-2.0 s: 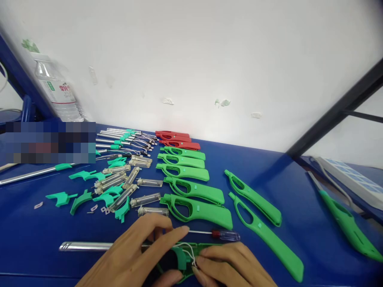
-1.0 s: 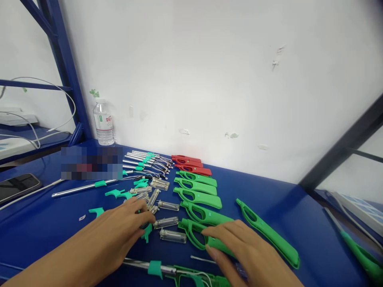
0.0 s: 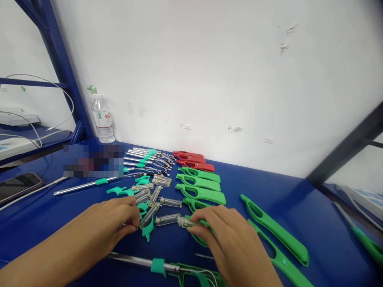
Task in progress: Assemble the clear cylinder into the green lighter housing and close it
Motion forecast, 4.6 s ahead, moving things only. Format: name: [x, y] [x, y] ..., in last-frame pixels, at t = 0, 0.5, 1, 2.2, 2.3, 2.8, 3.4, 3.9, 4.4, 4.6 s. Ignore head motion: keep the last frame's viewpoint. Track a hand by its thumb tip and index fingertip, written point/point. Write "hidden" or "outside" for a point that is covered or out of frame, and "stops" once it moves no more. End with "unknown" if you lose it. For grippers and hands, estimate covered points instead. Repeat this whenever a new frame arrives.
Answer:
clear plastic cylinder: [189, 223] [194, 225] [193, 226] [191, 225] [193, 221] [195, 226] [194, 226] [183, 227] [176, 226] [176, 226]
small metal lever clip: hidden hidden [136, 225] [142, 223] [153, 215] [181, 221] [182, 224] [178, 227] [172, 225] [172, 225]
left hand: [130, 223]/[130, 236] [132, 221]/[133, 235] [131, 216]/[128, 233] [138, 217]/[135, 229] [149, 214]/[149, 226] [180, 216]/[179, 224] [187, 220]/[176, 229] [186, 215]/[148, 230] [182, 210]/[142, 228] [179, 214]/[138, 228]
right hand: [192, 220]/[190, 224] [200, 220]/[195, 228] [199, 221]/[195, 230] [196, 222]/[191, 228] [202, 222]/[188, 215] [198, 225]/[192, 227] [198, 224]/[190, 227] [205, 225]/[193, 240] [202, 229]/[181, 237] [205, 229]/[180, 236]

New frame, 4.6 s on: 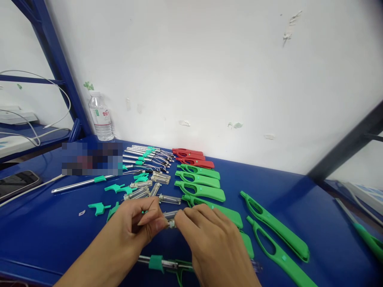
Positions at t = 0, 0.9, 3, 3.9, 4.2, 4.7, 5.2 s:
clear plastic cylinder: [173, 223] [238, 215] [211, 266] [210, 263] [208, 257] [209, 255] [210, 253]
small metal lever clip: [168, 222] [228, 214] [203, 268] [200, 270] [200, 265] [202, 262] [202, 260]
left hand: [176, 211]/[134, 226] [179, 257]/[180, 262] [157, 262]/[150, 270] [163, 250]/[159, 275] [161, 249]/[158, 273] [161, 253]/[160, 277] [171, 253]/[173, 250]
right hand: [203, 226]/[178, 233] [228, 224]/[227, 223] [228, 259]/[211, 266] [226, 258]/[199, 258] [222, 249]/[197, 253] [222, 245]/[197, 248] [221, 247]/[200, 251]

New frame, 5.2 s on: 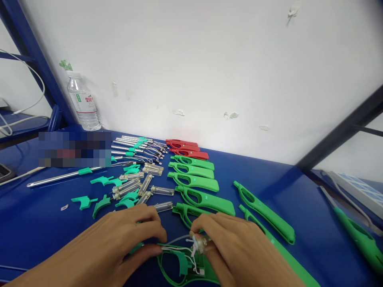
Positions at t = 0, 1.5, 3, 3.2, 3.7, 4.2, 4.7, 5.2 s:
left hand: [162, 244]/[165, 241] [183, 220]/[196, 238] [173, 225]/[195, 242] [172, 225]/[195, 242] [187, 218]/[194, 239] [178, 222]/[191, 243] [177, 227]/[192, 248] [184, 227]/[192, 249]
right hand: [213, 236]/[192, 241] [208, 241]/[194, 248] [206, 246]/[194, 253] [207, 246]/[195, 254] [213, 241]/[202, 250] [212, 244]/[200, 255] [211, 247]/[200, 261] [211, 250]/[202, 265]

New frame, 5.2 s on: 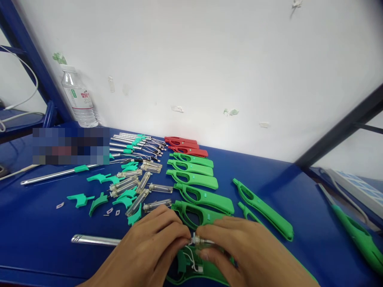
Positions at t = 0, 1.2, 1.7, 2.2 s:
clear plastic cylinder: [204, 241] [214, 253] stops
right hand: [210, 247]/[200, 262] [210, 268]/[199, 256] [214, 261]/[203, 262] [217, 260]/[202, 260]

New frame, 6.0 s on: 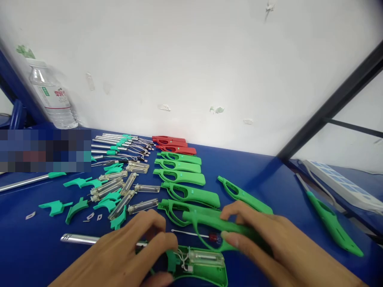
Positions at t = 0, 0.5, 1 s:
green lighter cover half: [227, 231] [199, 257] [187, 264]
right hand: [226, 230]/[215, 225] outside/[181, 244] outside/[181, 251]

